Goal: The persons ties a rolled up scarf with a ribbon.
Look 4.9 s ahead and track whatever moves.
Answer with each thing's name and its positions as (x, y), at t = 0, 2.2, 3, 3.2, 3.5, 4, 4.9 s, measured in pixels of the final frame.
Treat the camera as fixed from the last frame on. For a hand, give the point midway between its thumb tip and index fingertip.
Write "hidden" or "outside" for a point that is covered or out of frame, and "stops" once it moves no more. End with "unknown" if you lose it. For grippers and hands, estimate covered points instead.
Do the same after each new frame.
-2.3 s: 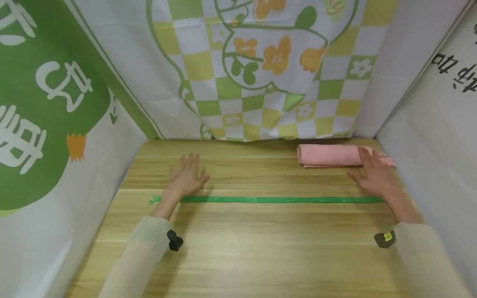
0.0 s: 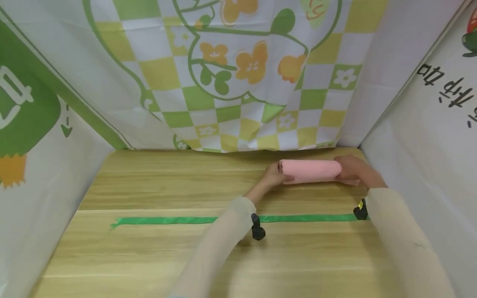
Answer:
rolled pink scarf: (315, 171) (256, 188) (247, 210) (250, 213) (250, 216) stops
green ribbon: (261, 219) (261, 219) (261, 219) (261, 219) (261, 219) (261, 219) (225, 223)
left hand: (283, 172) (231, 141) (231, 163) (238, 167) (240, 173) (233, 174) (219, 214)
right hand: (327, 172) (262, 240) (238, 262) (239, 264) (240, 263) (248, 279) (265, 216)

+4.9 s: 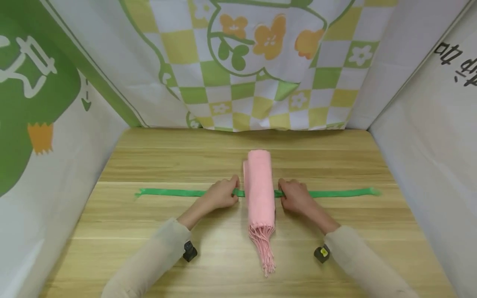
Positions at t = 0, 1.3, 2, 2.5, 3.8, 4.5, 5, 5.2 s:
green ribbon: (241, 194) (240, 179) (244, 184) (250, 170) (266, 168) (263, 167) (256, 168) (257, 167)
left hand: (231, 191) (234, 182) (237, 177) (247, 171) (260, 175) (258, 172) (252, 170) (252, 169)
right hand: (275, 194) (267, 185) (271, 175) (268, 168) (265, 168) (257, 177) (262, 169) (265, 167)

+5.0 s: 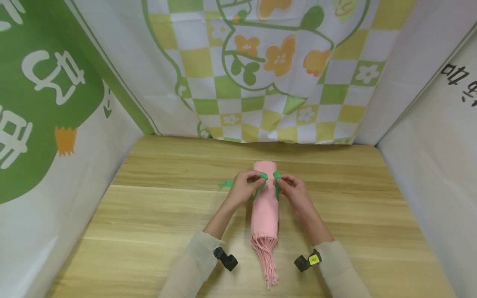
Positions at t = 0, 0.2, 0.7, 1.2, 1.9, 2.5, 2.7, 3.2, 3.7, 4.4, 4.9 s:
green ribbon: (263, 177) (264, 176) (267, 180) (270, 182) (269, 188) (270, 188) (269, 184) (269, 190) stops
left hand: (259, 179) (259, 178) (258, 176) (261, 177) (263, 178) (261, 175) (262, 179) (248, 170) (216, 167) (207, 181) (209, 184)
right hand: (269, 179) (272, 177) (267, 177) (266, 179) (264, 179) (272, 176) (271, 177) (282, 174) (315, 174) (322, 189) (321, 191)

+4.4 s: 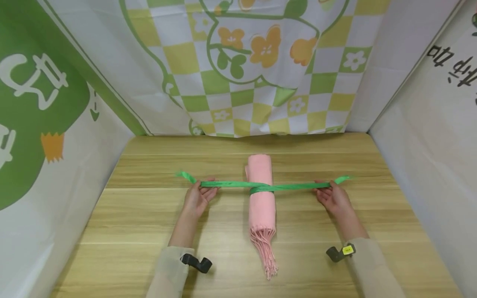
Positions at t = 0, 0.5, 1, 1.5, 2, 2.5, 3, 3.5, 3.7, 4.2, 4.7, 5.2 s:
green ribbon: (262, 188) (262, 187) (261, 186) (260, 187) (262, 185) (262, 186) (262, 186) (263, 186) (263, 186) (262, 189) (264, 190) (263, 175)
left hand: (201, 178) (203, 182) (224, 194) (242, 191) (235, 184) (234, 179) (236, 175) (234, 170) (236, 172) (244, 174) (252, 172) (259, 178)
right hand: (315, 180) (315, 182) (303, 188) (272, 193) (277, 181) (281, 178) (282, 175) (284, 172) (282, 171) (275, 169) (267, 166) (255, 172)

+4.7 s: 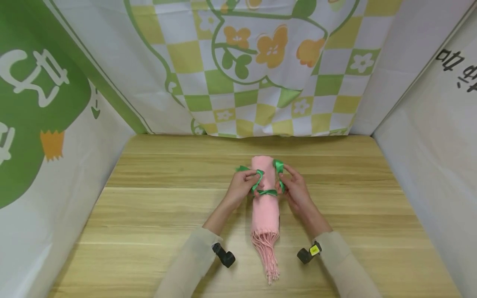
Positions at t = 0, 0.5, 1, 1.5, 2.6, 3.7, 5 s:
green ribbon: (266, 192) (266, 177) (267, 181) (266, 180) (266, 183) (267, 182) (268, 191)
right hand: (270, 168) (258, 174) (261, 177) (263, 171) (262, 179) (268, 166) (278, 175)

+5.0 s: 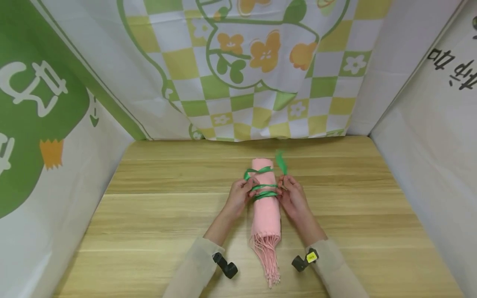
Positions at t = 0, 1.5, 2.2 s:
left hand: (249, 180) (213, 194) (193, 183)
right hand: (275, 177) (305, 189) (319, 184)

